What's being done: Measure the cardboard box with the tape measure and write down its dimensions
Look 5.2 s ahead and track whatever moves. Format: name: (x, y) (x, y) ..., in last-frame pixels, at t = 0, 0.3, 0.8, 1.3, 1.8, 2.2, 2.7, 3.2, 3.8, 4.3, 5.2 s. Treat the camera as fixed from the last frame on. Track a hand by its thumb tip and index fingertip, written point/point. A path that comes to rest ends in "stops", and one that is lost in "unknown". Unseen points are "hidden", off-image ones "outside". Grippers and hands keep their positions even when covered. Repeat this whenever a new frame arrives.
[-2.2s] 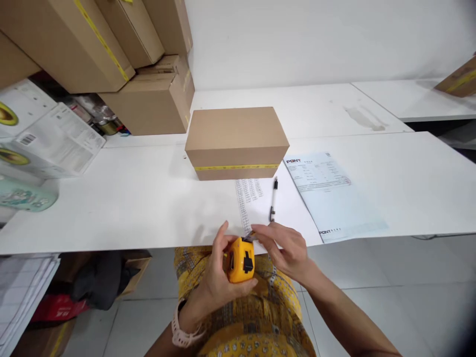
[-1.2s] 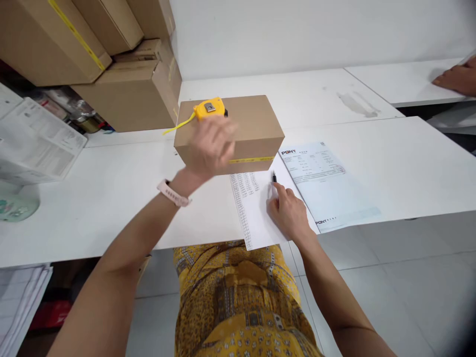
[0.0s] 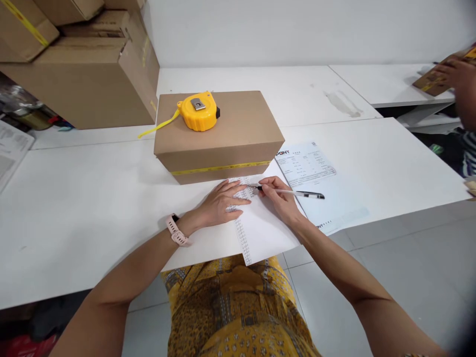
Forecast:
left hand: (239, 211)/(249, 204) (239, 210)/(249, 204) (233, 201)/(247, 204) (233, 200)/(246, 204) unknown
right hand: (261, 185)/(262, 186) (259, 191)/(267, 196) (256, 194)/(265, 198) (258, 193)/(266, 197) (259, 193)/(267, 197) (262, 190)/(267, 194) (257, 190)/(265, 195) stops

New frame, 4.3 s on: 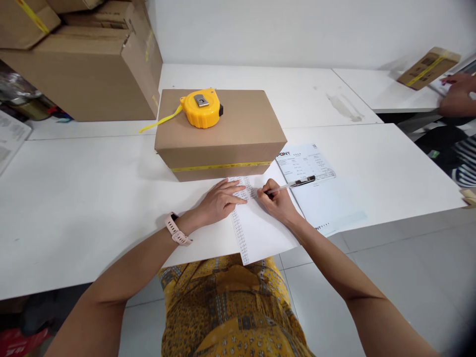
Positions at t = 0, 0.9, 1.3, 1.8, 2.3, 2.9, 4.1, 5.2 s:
yellow tape measure: (202, 107) (202, 107) (202, 107) (202, 107) (205, 108) (250, 206) (132, 109) (134, 112)
black and clear pen: (286, 186) (287, 186) (301, 194) (272, 200) stops
left hand: (232, 200)/(246, 204) (232, 200)/(246, 204) (232, 200)/(245, 204) (214, 141)/(218, 128) (220, 118)/(206, 107) (264, 212)/(249, 189) (131, 82)/(141, 102) (132, 88)/(135, 98)
right hand: (256, 192)/(264, 196) (257, 192)/(265, 196) (279, 180)/(278, 181) (286, 187)/(273, 176) (286, 181)/(276, 175) (288, 193)/(276, 198) (264, 103)/(262, 115) (263, 103)/(272, 114)

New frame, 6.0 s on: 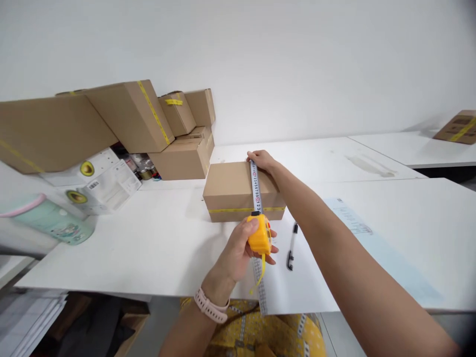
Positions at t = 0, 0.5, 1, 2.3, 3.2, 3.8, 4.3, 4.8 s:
yellow tape measure: (259, 234) (263, 232) (259, 244) (247, 256) (261, 271) (254, 280) (260, 289) (263, 287)
cardboard box with yellow tape stripe: (242, 191) (242, 191) (242, 191) (248, 177) (249, 178) (248, 184) (245, 188) (245, 188)
left hand: (260, 221)/(268, 227) (264, 214)/(272, 223) (259, 230)/(262, 229) (251, 253)/(255, 239) (270, 276)/(263, 253) (263, 297)/(253, 259) (268, 312)/(260, 268) (270, 327)/(260, 267)
right hand: (247, 154)/(251, 162) (247, 156)/(253, 161) (256, 141)/(256, 152) (273, 152)/(263, 144) (266, 158)/(253, 151) (262, 166)/(266, 158) (276, 186)/(272, 178) (305, 180)/(294, 182)

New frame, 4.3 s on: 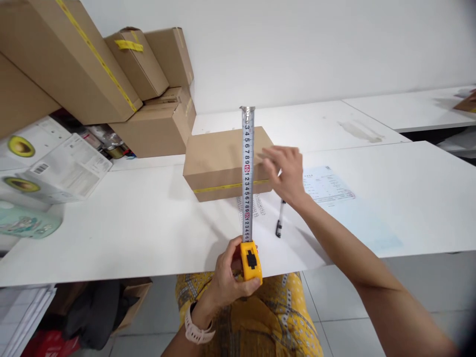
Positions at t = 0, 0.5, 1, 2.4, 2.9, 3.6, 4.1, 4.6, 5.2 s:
yellow tape measure: (251, 262) (255, 267) (247, 253) (218, 147) stops
black and clear pen: (280, 217) (280, 217) (281, 215) (293, 213) (285, 219) stops
left hand: (259, 282)/(250, 242) (261, 293)/(250, 241) (255, 268)/(230, 223) (246, 224)/(251, 209) (245, 223)/(251, 209) stops
right hand: (267, 156)/(262, 148) (309, 142)/(295, 147) (279, 204)/(283, 204) (276, 206)/(271, 206) (253, 217)/(260, 218) (253, 216)/(261, 221) stops

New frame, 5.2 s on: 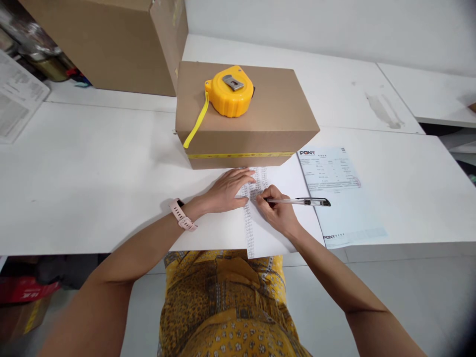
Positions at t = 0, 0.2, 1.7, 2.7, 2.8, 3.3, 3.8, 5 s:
black and clear pen: (293, 201) (294, 201) (296, 200) (297, 199) (299, 198) (297, 198) (317, 199) (293, 208)
left hand: (242, 198)/(255, 186) (242, 197)/(255, 185) (243, 197)/(256, 186) (242, 197)/(255, 186) (242, 197)/(255, 186) (242, 198)/(255, 186) (243, 198)/(255, 186) (247, 111)/(229, 67)
right hand: (257, 197)/(264, 203) (258, 198)/(264, 203) (260, 196)/(266, 202) (261, 197)/(268, 202) (261, 196)/(268, 201) (262, 195)/(268, 201) (274, 187)/(279, 194) (298, 185)/(291, 176)

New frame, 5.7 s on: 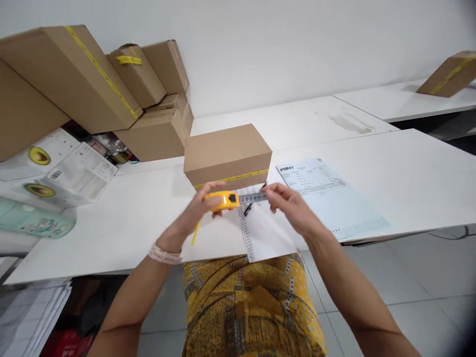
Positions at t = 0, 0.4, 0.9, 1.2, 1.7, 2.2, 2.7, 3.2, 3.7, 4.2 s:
yellow tape measure: (223, 200) (165, 150) (171, 153) (170, 153) (170, 153) (175, 179) (245, 199) (251, 195) (255, 199) (251, 202)
left hand: (224, 197)/(224, 185) (163, 141)/(170, 146) (166, 141)/(173, 145) (166, 142)/(175, 146) (166, 141)/(176, 147) (176, 183)/(189, 177) (236, 183)/(249, 188) (244, 173)/(254, 180) (250, 178)/(257, 185) (245, 183)/(254, 186)
right hand: (265, 188)/(264, 193) (267, 130)/(272, 132) (254, 132)/(253, 143) (254, 134)/(254, 144) (254, 134)/(256, 144) (258, 120)/(261, 129) (234, 120)/(231, 121) (235, 126)/(232, 126) (233, 126)/(227, 131) (234, 127)/(227, 130)

